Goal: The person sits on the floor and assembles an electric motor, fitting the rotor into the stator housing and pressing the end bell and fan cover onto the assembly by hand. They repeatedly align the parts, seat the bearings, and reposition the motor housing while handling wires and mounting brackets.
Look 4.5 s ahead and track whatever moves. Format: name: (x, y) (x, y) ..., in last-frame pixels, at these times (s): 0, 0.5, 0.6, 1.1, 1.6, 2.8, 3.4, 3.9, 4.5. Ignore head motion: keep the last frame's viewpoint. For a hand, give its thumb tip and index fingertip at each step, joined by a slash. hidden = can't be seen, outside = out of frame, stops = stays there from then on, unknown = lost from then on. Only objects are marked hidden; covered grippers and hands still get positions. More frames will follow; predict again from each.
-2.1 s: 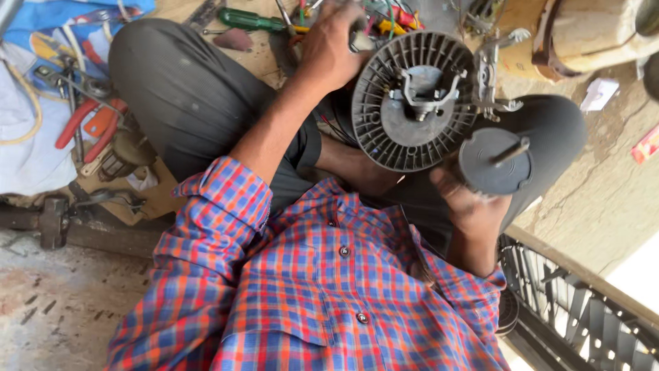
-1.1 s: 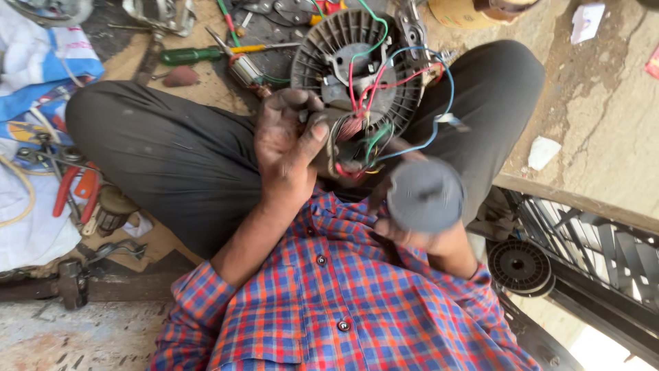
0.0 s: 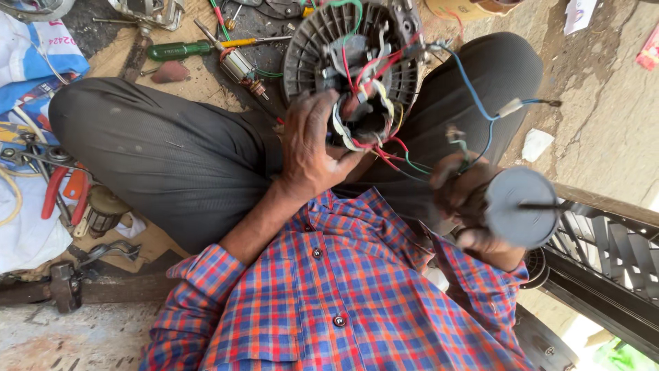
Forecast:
motor rotor with shaft: (482, 204) (519, 203) (559, 229) (307, 198) (300, 193) (334, 168) (321, 154) (311, 149) (324, 154)
black plastic fan disc: (520, 207) (554, 195) (612, 232) (271, 185) (261, 174) (199, 141) outside (135, 226) (138, 228)
left hand: (368, 144)/(331, 92) (319, 163)/(257, 102) (270, 147)/(204, 100) (298, 235)/(287, 137) (277, 214)/(304, 156) (234, 153)/(220, 109) (34, 243)/outside (161, 215)/(129, 227) (19, 156)/outside
right hand: (457, 242)/(454, 199) (493, 212)/(501, 185) (523, 237)/(533, 216) (292, 231)/(285, 162) (286, 232)/(278, 212) (304, 191)/(324, 171) (298, 173)/(310, 157) (289, 174)/(301, 158) (295, 177)/(311, 163)

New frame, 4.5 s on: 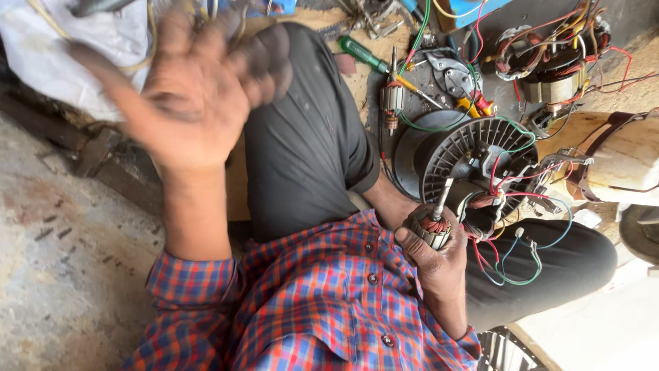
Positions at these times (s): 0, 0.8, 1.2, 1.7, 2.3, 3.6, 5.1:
motor rotor with shaft: (432, 229) (475, 268) (429, 242) (400, 238) (391, 243) (391, 229) (401, 238)
white plastic fan disc: hidden (257, 110) (294, 134) (368, 182) (383, 189) (404, 206) (390, 222)
left hand: (253, 78)/(205, 28) (267, 122)/(265, 106) (254, 131)/(243, 134) (367, 153)/(369, 155) (389, 173)/(398, 182) (392, 218)/(412, 193) (368, 260)/(408, 201)
right hand: (397, 229)/(410, 225) (446, 277)/(454, 250) (395, 262)/(411, 235) (363, 244)/(393, 221) (376, 252)/(397, 228) (364, 248)/(376, 212) (385, 261)/(390, 212)

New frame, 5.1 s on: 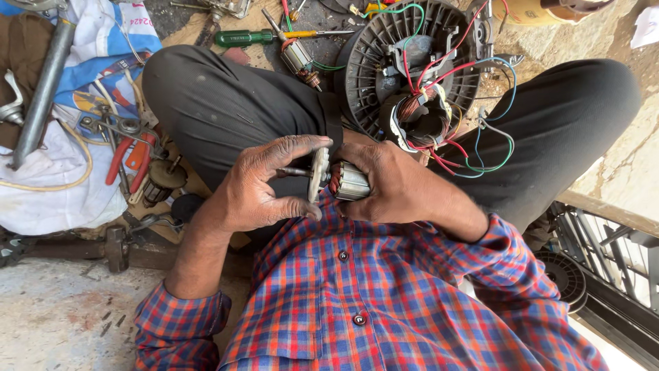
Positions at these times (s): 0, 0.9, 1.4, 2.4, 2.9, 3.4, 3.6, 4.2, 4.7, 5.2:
motor rotor with shaft: (350, 181) (342, 176) (349, 177) (353, 149) (348, 136) (357, 137) (344, 143) (336, 156) (333, 152) (328, 167)
black plastic fan disc: (186, 207) (186, 207) (186, 207) (186, 207) (137, 156) (47, 64) hidden hidden hidden hidden
white plastic fan disc: (318, 175) (310, 181) (329, 165) (334, 136) (331, 119) (341, 118) (326, 125) (305, 134) (310, 123) (312, 130)
left hand: (316, 223)/(326, 143) (326, 224)/(326, 143) (334, 218)/(306, 117) (269, 154)/(251, 115) (194, 178)/(187, 176) (124, 79)/(3, 42) (230, 116)/(176, 61) (302, 180)/(293, 84) (318, 172)/(305, 116) (295, 144)/(312, 117)
right hand: (346, 211)/(325, 162) (335, 212)/(324, 162) (337, 213)/(320, 155) (341, 178)/(335, 158) (333, 163)/(333, 146) (336, 161)/(340, 142) (328, 172)/(322, 142) (319, 174)/(318, 152) (315, 168)/(314, 149) (303, 191)/(309, 172)

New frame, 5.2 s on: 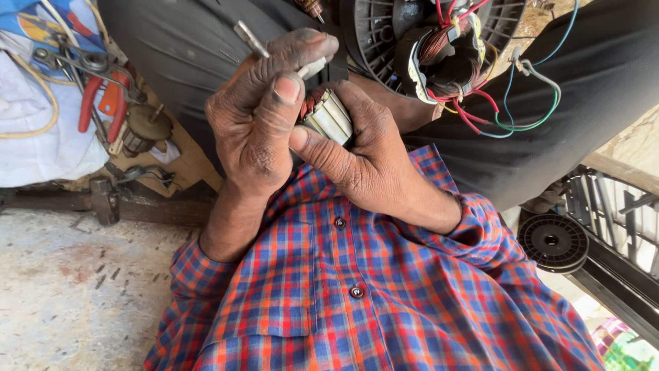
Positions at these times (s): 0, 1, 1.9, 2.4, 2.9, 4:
motor rotor with shaft: (326, 116) (335, 107) (338, 115) (316, 112) (281, 59) (395, 103)
stator with coloured wires: (445, 64) (445, 64) (445, 64) (445, 64) (434, 63) (449, 105)
white plastic fan disc: (307, 69) (318, 65) (300, 93) (271, 106) (251, 68) (337, 107)
left hand: (286, 86)/(307, 52) (293, 80)/(322, 55) (311, 136)/(289, 14) (279, 139)/(278, 75) (251, 96)/(252, 31) (352, 150)/(343, 50)
right hand: (296, 144)/(305, 121) (325, 113)/(315, 125) (316, 151)/(325, 84) (392, 178)/(392, 94) (395, 93)/(492, 4) (498, 132)/(435, 54)

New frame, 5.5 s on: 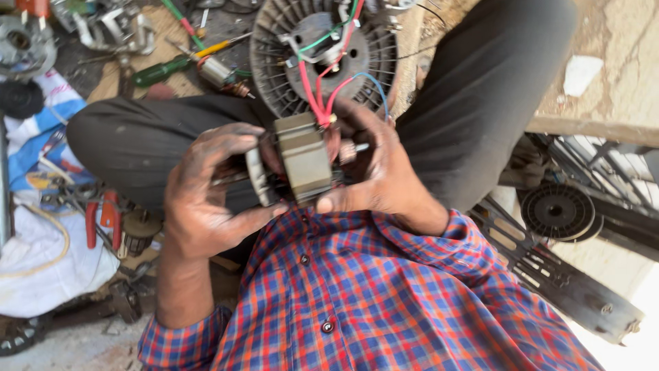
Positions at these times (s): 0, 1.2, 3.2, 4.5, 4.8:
motor rotor with shaft: (299, 161) (294, 169) (138, 165) (257, 171) (273, 171)
stator with coloured wires: (304, 157) (261, 184) (128, 188) (228, 193) (243, 187)
white plastic fan disc: (258, 175) (236, 218) hidden (199, 225) (216, 227)
metal bearing bracket with brush holders: (319, 43) (319, 43) (319, 43) (345, 110) (328, 157)
left hand: (287, 210)/(249, 142) (286, 213)/(242, 152) (171, 205)/(104, 162) (267, 218)/(193, 159) (277, 221)/(217, 169)
right hand: (322, 209)/(323, 99) (279, 221)/(280, 126) outside (398, 127)/(360, 81) (355, 168)/(336, 136)

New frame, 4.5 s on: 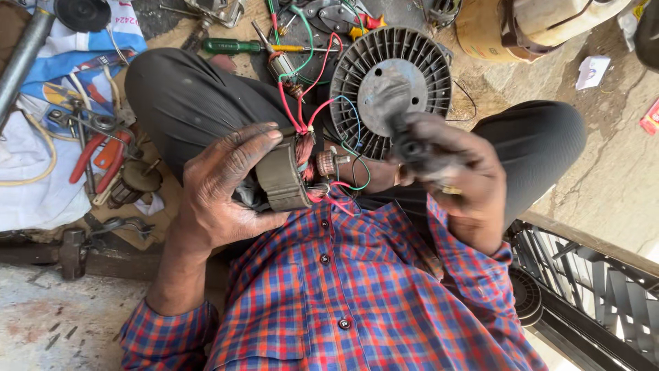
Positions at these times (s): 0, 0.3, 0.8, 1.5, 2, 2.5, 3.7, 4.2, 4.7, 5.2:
motor rotor with shaft: (314, 166) (325, 171) (350, 189) (341, 182) (308, 182) hidden (316, 185) (304, 159) (312, 167) (315, 166)
stator with coloured wires: (283, 175) (295, 175) (324, 194) (312, 188) (308, 182) hidden (341, 159) (322, 148) (329, 154) (332, 156)
white plastic fan disc: (245, 194) (256, 202) (260, 203) (266, 205) (265, 186) hidden (311, 199) (278, 172) (287, 174) (290, 179)
metal bearing bracket with brush holders: (412, 144) (385, 175) (376, 189) (354, 189) (343, 167) (367, 154) (363, 162) (355, 136) (372, 147) (377, 154)
left hand: (298, 210)/(275, 136) (302, 216)/(290, 152) (315, 217)/(327, 183) (307, 234)/(307, 152) (302, 225)/(295, 155) (323, 186)/(318, 158) (335, 209)/(316, 135) (333, 199)/(286, 119) (305, 211)/(274, 137) (299, 206)/(280, 147)
right hand: (448, 172)/(424, 127) (404, 191)/(389, 162) (391, 218)/(375, 179) (364, 212)/(368, 159) (355, 193)/(347, 157) (382, 152)/(347, 138) (368, 138)/(331, 122) (330, 209)/(336, 119) (323, 206)/(370, 127) (319, 209)/(379, 129)

